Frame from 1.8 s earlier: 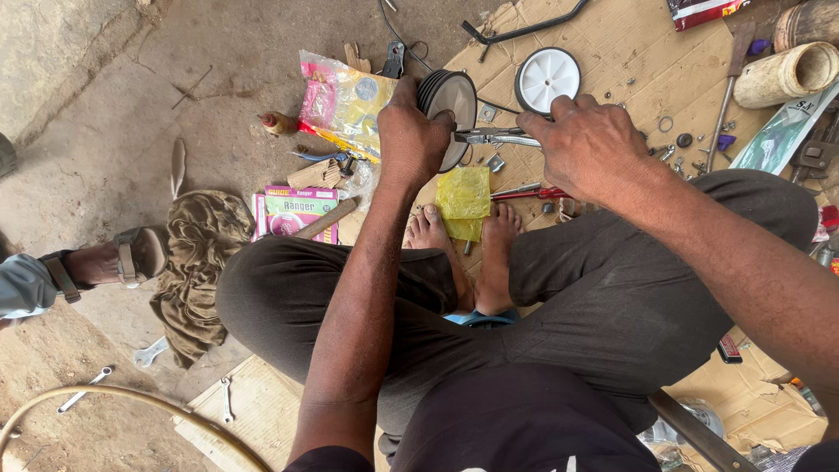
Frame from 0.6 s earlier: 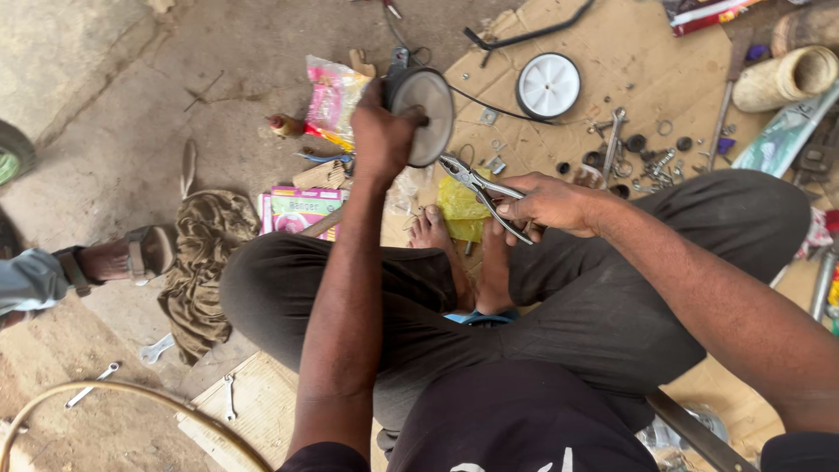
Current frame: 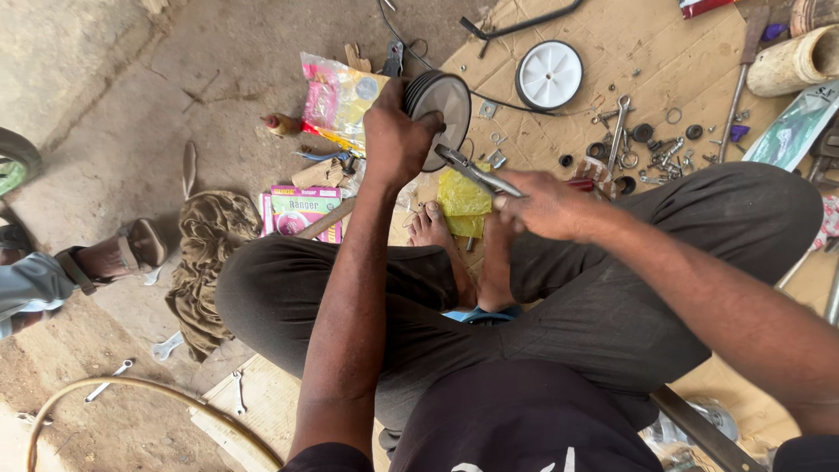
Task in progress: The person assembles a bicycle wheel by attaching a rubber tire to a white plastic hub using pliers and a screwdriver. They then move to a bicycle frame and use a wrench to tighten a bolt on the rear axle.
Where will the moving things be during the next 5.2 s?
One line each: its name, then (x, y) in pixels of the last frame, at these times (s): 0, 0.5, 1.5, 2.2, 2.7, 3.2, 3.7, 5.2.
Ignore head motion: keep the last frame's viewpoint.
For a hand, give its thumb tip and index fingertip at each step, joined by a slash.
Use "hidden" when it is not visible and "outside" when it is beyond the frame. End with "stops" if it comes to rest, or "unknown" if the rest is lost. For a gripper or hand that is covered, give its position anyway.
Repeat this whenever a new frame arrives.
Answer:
white training wheel with black tire and bracket: (439, 118) (447, 118) (433, 119) (432, 136) (436, 142) (421, 125) (436, 111) (459, 149)
metal pliers: (475, 173) (493, 152) (482, 171) (465, 188) (464, 189) (472, 159) (536, 129) (498, 138)
left hand: (437, 115)/(419, 87) (445, 115)/(429, 87) (432, 116)/(417, 91) (432, 139)/(419, 118) (435, 147)/(422, 120) (421, 124)/(399, 96) (432, 120)/(429, 105) (437, 105)/(444, 130)
right hand: (500, 201)/(493, 201) (527, 177)/(516, 151) (494, 197)/(479, 198) (492, 224)/(465, 223) (484, 224)/(457, 219) (481, 190)/(502, 171) (502, 173)/(506, 170) (549, 124)/(497, 96)

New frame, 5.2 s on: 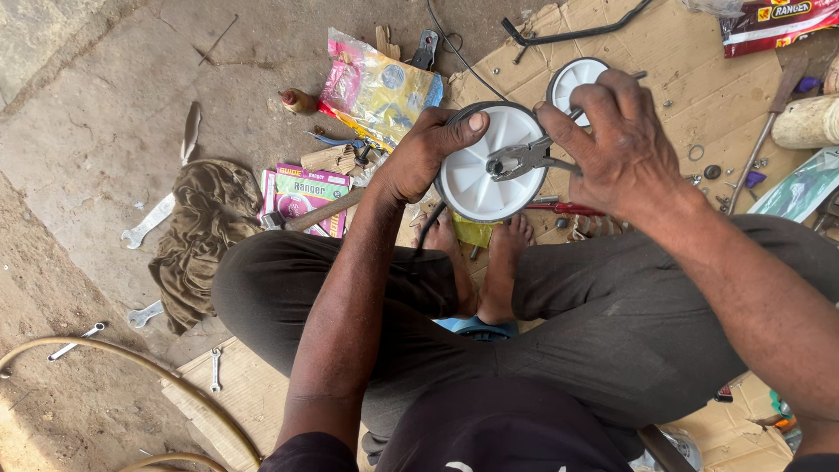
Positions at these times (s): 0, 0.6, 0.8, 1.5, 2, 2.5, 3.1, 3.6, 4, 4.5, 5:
white training wheel with black tire and bracket: (490, 163) (494, 151) (495, 150) (505, 163) (506, 136) (505, 137) (500, 93) (517, 111) (506, 110) (510, 127) (508, 125)
metal pliers: (531, 156) (543, 143) (537, 146) (540, 160) (543, 141) (530, 143) (587, 173) (537, 209) (537, 209) (537, 209) hidden
small black axle cap: (588, 185) (588, 185) (588, 185) (588, 185) (588, 185) (588, 185) (588, 185) hidden hidden hidden (523, 133)
left hand: (479, 115)/(475, 138) (484, 117)/(485, 139) (486, 115)/(486, 135) (502, 133)/(500, 150) (484, 115)/(496, 123) (505, 134)/(499, 134) (511, 85)/(498, 84) (535, 104)/(512, 97) (509, 98)/(497, 96) (508, 111)/(508, 104) (508, 122)/(504, 116)
right hand: (585, 150)/(541, 115) (588, 153)/(566, 93) (584, 149)/(557, 93) (581, 137)/(566, 125) (572, 152)/(567, 91) (564, 168)/(563, 132) (612, 195)/(610, 195) (564, 178)/(569, 170) (565, 196)/(568, 182) (543, 127)/(547, 115) (519, 142)/(527, 124)

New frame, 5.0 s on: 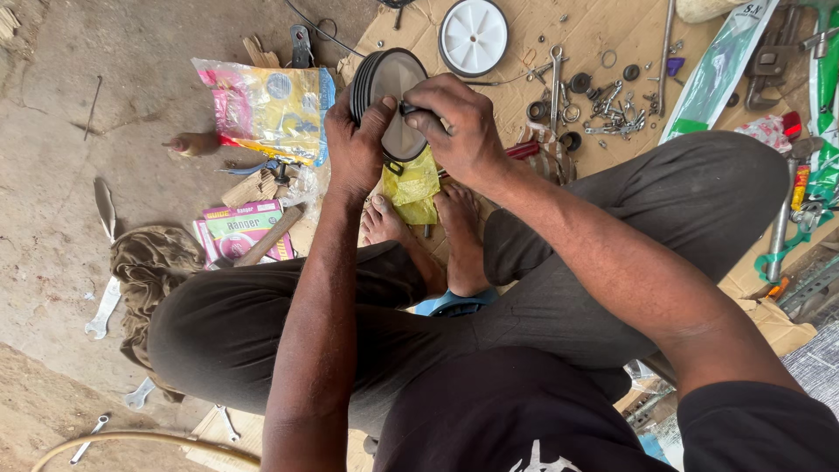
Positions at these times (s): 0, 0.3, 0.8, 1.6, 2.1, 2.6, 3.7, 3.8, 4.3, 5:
white training wheel with black tire and bracket: (391, 104) (411, 113) (418, 118) (388, 85) (371, 91) (359, 105) (362, 97) (355, 92) (384, 82) (369, 90)
metal pliers: hidden hidden hidden (456, 159) (499, 85) (427, 114) (414, 93) (412, 86) (463, 67) (431, 103)
small black axle cap: (406, 108) (420, 119) (424, 119) (400, 83) (386, 85) (368, 94) (366, 83) (359, 77) (400, 71) (389, 79)
left hand: (387, 101)/(385, 95) (404, 115)/(403, 111) (407, 123)/(407, 121) (372, 79)/(372, 69) (347, 69)/(368, 78) (329, 83)/(348, 69) (336, 95)/(363, 101) (327, 91)/(352, 103) (358, 92)/(368, 72) (356, 82)/(356, 81)
right hand: (409, 116)/(408, 96) (420, 130)/(423, 115) (418, 137)/(423, 120) (463, 173)/(475, 153) (495, 57)/(501, 41) (439, 139)/(420, 79) (422, 149)/(410, 86) (427, 143)/(418, 73) (447, 93)/(443, 32) (429, 134)/(429, 72)

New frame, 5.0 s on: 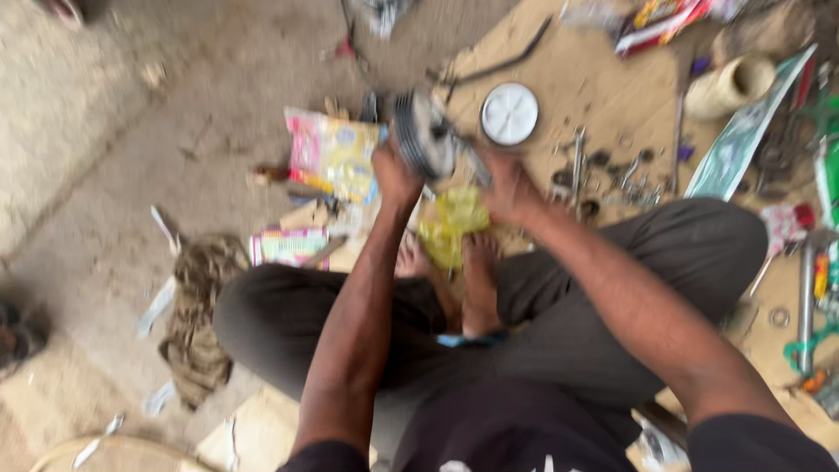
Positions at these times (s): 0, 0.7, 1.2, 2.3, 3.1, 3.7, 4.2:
white training wheel with black tire and bracket: (423, 135) (442, 142) (469, 161) (606, 126) (591, 130) stops
metal pliers: (469, 156) (523, 153) stops
small black axle cap: (439, 130) (457, 139) hidden (596, 130) (588, 131) stops
bent black metal bracket: (499, 67) (499, 67) (499, 67) (499, 67) (499, 67) (490, 45) outside
left hand: (412, 133)/(410, 136) (415, 127)/(421, 161) (448, 142)/(449, 170) (431, 121)/(427, 127) (463, 166)/(452, 160) (473, 148)/(462, 140) (604, 66)/(587, 3)
right hand: (464, 183)/(470, 133) (485, 124)/(469, 120) (486, 145)/(488, 95) (536, 127)/(541, 99) (453, 162)/(454, 152) (437, 79)/(437, 75) (683, 30)/(686, 22)

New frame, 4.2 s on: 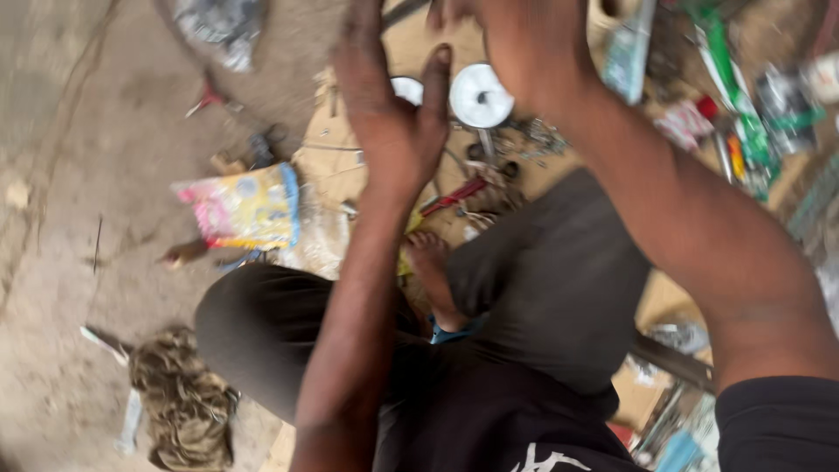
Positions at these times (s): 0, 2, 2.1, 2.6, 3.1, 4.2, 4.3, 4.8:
bent black metal bracket: (404, 10) (733, 164) (688, 152) hidden hidden (646, 192) (652, 191) (570, 196)
black phone with red label: hidden (792, 242) (792, 242) (792, 242) (792, 242) (744, 244) (722, 235) (737, 254)
left hand: (440, 65)/(388, 14) (806, 182)/(792, 184) (804, 174)/(787, 173) (738, 128)/(700, 145) (700, 111)/(675, 121) (682, 204)/(662, 199) (691, 201)/(671, 196) (696, 203)/(675, 200)

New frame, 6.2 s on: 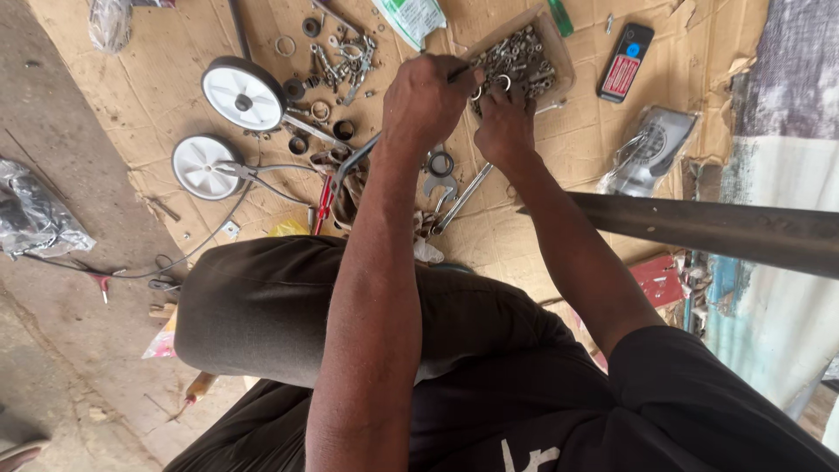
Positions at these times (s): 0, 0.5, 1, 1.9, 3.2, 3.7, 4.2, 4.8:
bent black metal bracket: (366, 147) (365, 148) (365, 149) (364, 146) (361, 143) (246, 250) (80, 404) (151, 289)
small tray of nuts and bolts: (518, 63) (518, 63) (511, 71) (517, 63) (511, 68) (496, 85) hidden hidden
left hand: (479, 73)/(471, 75) (480, 76)/(470, 82) (480, 79)/(470, 83) (473, 79)/(469, 86) (475, 63)/(464, 77) (105, 7)/outside outside/(19, 371) (152, 297)/(161, 287)
right hand: (481, 116)/(478, 94) (482, 112)/(473, 91) (550, 28)/(533, 16) (475, 100)/(463, 60) (528, 89)/(528, 76) (477, 61)/(479, 48) (206, 23)/(222, 7) (211, 133)/(211, 118)

